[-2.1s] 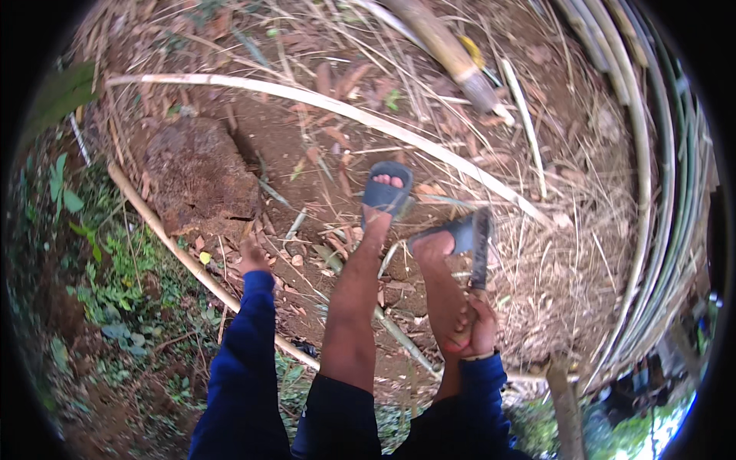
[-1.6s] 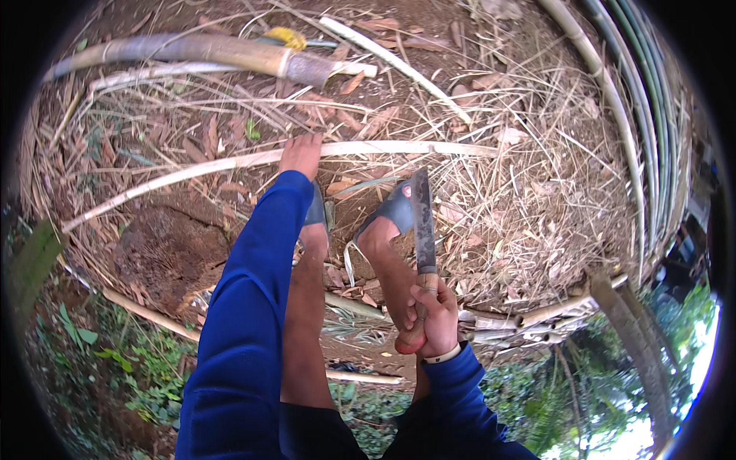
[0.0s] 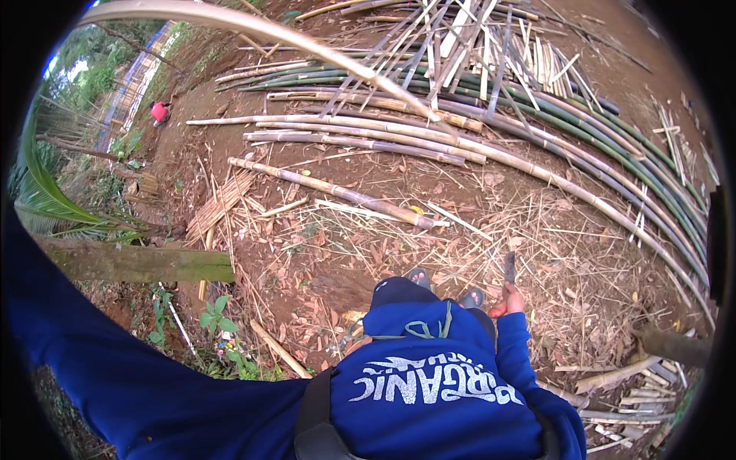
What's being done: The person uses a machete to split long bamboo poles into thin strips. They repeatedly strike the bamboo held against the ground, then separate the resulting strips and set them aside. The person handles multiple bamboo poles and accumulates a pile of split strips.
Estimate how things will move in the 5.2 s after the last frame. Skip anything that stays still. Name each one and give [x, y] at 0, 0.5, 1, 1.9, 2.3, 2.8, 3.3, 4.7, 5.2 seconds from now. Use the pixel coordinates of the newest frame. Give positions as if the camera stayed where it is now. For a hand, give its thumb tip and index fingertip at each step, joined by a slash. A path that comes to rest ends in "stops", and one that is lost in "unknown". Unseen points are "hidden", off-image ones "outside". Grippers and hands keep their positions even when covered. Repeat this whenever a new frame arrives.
machete: [509, 274] [560, 304] [547, 217] [473, 172] [499, 198] [533, 199] [574, 217] [535, 195] [552, 220]
long split bamboo strip: hidden [378, 101] [397, 67] [381, 110] [395, 132] [431, 126] [557, 74] [461, 199] [456, 211]
right hand: [507, 282]/[504, 286] [546, 317]/[545, 318] [514, 266]/[532, 255] [459, 260]/[488, 241] [480, 268]/[502, 252] [507, 269]/[525, 258] [541, 286]/[558, 274] [504, 288]/[519, 284] [509, 290]/[523, 283]

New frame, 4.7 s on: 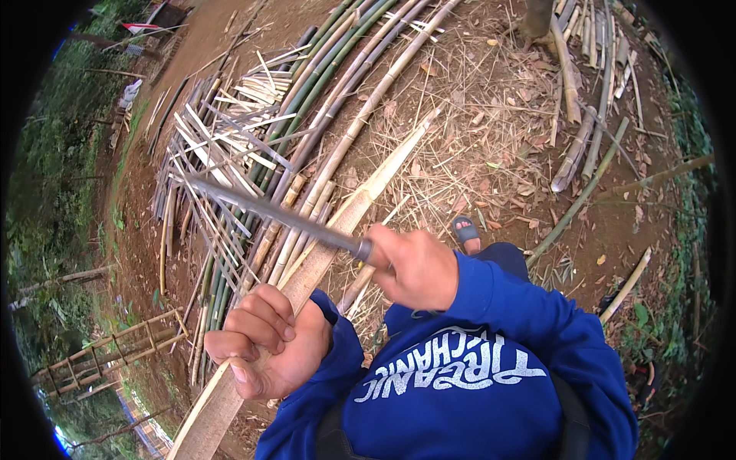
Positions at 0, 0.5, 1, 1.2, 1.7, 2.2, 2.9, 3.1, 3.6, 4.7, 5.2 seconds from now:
machete: [293, 221] [332, 193] [278, 263] [344, 188] [315, 234] [343, 223] [342, 134] [246, 241] [343, 201] [381, 179] [406, 163]
long split bamboo strip: [311, 270] [314, 266] [313, 257] [324, 246] [321, 235] [327, 228] [238, 217] [267, 229] [352, 243] [348, 243] [366, 209]
left hand: [232, 374]/[252, 354] [242, 380]/[259, 360] [230, 373]/[255, 356] [231, 358]/[258, 344] [225, 350]/[257, 343] [220, 353]/[250, 346] [71, 395]/[94, 333] outside/[126, 364] outside/[233, 404] outside/[231, 396] [198, 420]/[238, 399]
right hand: [387, 265]/[383, 250] [396, 254]/[391, 239] [396, 268]/[389, 251] [411, 234]/[407, 221] [414, 245]/[411, 232] [422, 219]/[423, 208] [414, 183]/[413, 171] [399, 266]/[374, 228] [439, 253]/[436, 233] [441, 200]/[446, 194] [449, 175]/[451, 172]

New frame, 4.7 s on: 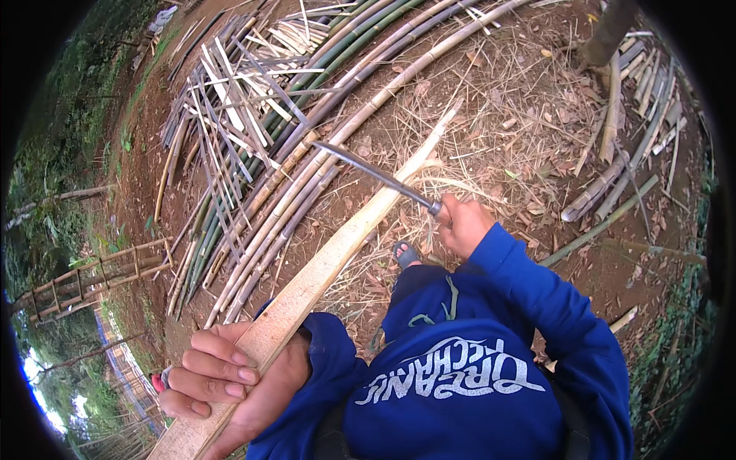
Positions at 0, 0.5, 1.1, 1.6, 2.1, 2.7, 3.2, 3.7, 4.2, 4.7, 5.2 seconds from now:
machete: [385, 179] [420, 157] [485, 150] [518, 169] [436, 116] [397, 128] [305, 168] [316, 81] [333, 1] outside [479, 40]
long split bamboo strip: [322, 270] [353, 226] [376, 194] [283, 169] [245, 204] [331, 275] [293, 249] [278, 151] [301, 132] [303, 243] [313, 286]
left hand: outside/[194, 400] [167, 420]/[199, 405] [148, 396]/[183, 388] [142, 289]/[165, 234] [145, 284]/[166, 238] outside unknown
right hand: [441, 218]/[448, 213] [461, 183]/[464, 179] [487, 166]/[487, 163] [515, 193]/[523, 200] [467, 174]/[475, 158] [423, 216]/[412, 170] [352, 230]/[349, 205] [229, 141]/[246, 119] unknown

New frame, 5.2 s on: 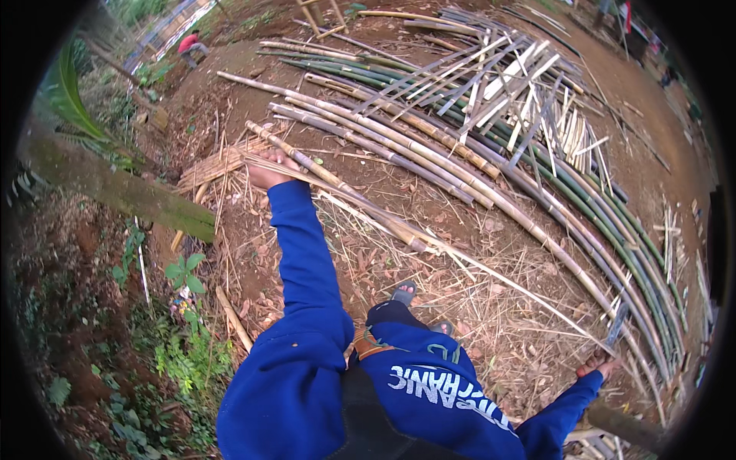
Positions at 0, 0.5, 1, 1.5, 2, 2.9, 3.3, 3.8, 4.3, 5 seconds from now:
machete: [615, 328] [545, 396] [509, 153] [478, 216] [459, 219] [542, 305] [549, 329] [565, 352] [578, 317] [563, 326]
long split bamboo strip: [443, 247] [561, 215] [522, 238] [480, 246] [487, 254] [499, 315] [510, 303] [535, 296] [573, 273] [498, 198]
left hand: [245, 154]/[256, 153] [464, 86]/[480, 99] [469, 162]/[473, 152] [439, 205]/[448, 186] [432, 207]/[439, 186] [427, 259]/[441, 231] [402, 206]/[413, 181] [436, 176]/[432, 152] [369, 15]/[469, 56] unknown
right hand: [621, 357]/[605, 347] [536, 400]/[542, 404] [470, 356]/[527, 340] [446, 338]/[488, 326] [452, 339]/[477, 331] [497, 372]/[510, 375] [506, 364]/[514, 372] [536, 383]/[544, 379] [545, 358]/[552, 354] [552, 349]/[553, 347]

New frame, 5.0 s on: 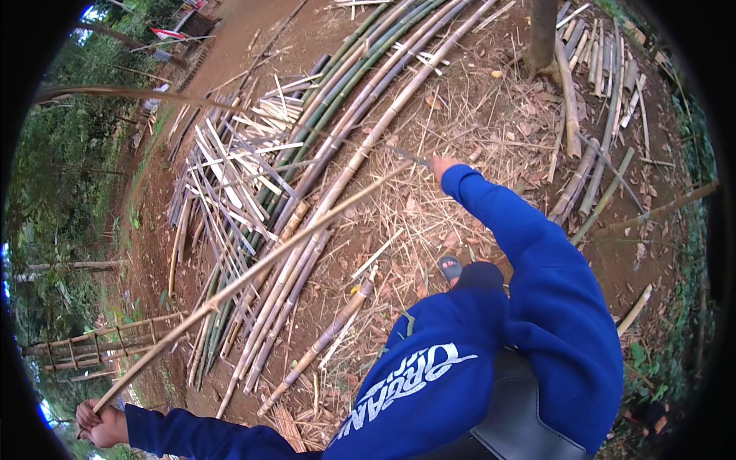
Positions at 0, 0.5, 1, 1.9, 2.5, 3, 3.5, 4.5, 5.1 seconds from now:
machete: [411, 158] [356, 187] [342, 171] [283, 203] [364, 230] [391, 193] [414, 171] [501, 92] hidden
long split bamboo strip: [270, 262] [230, 258] [187, 252] [224, 238] [231, 265] [244, 323] [271, 327] [167, 268] [183, 200]
thin bamboo shaving: hidden hidden hidden hidden [166, 205] [147, 279] [181, 290] [473, 329] [473, 329]
right hand: [437, 168]/[438, 164] [389, 206]/[396, 198] [371, 199]/[382, 196] [329, 227]/[336, 219] [384, 238]/[393, 236] [405, 204]/[414, 201] [504, 180]/[510, 178] [522, 136]/[514, 120] unknown

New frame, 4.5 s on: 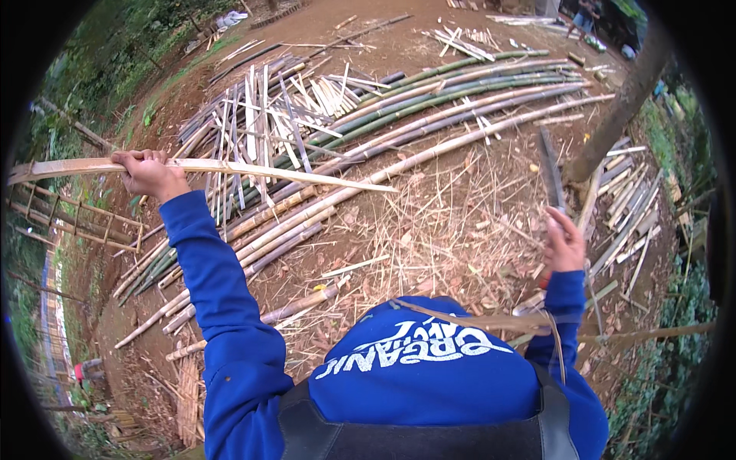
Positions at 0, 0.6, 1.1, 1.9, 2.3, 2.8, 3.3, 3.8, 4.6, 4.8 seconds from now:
machete: [552, 184] [687, 147] [276, 22] outside outside outside [335, 23] [313, 169] [250, 269] [198, 308]
long split bamboo strip: [201, 166] [270, 113] [297, 134] [408, 18] [440, 6] outside [253, 84] [233, 232] [217, 309] [225, 310]
thin bamboo shaving: [495, 322] [495, 322] [495, 322] [466, 363] [288, 229] [233, 179] hidden hidden hidden hidden
left hand: [112, 157]/[136, 157] [213, 95]/[238, 100] [330, 122]/[347, 125] [454, 354]/[476, 355] [302, 230]/[314, 241] [220, 174]/[241, 172] [103, 309]/[94, 236] [102, 267]/[123, 264] [143, 369]/[165, 359] [146, 372]/[168, 362]
right hand: [551, 221]/[550, 208] [680, 229]/[680, 209] [305, 161]/[313, 85] [422, 51]/[428, 33] [456, 37]/[460, 21] [468, 9]/outside [400, 84]/[379, 73] [356, 205]/[339, 200] [284, 329]/[287, 320] [266, 347]/[268, 341]

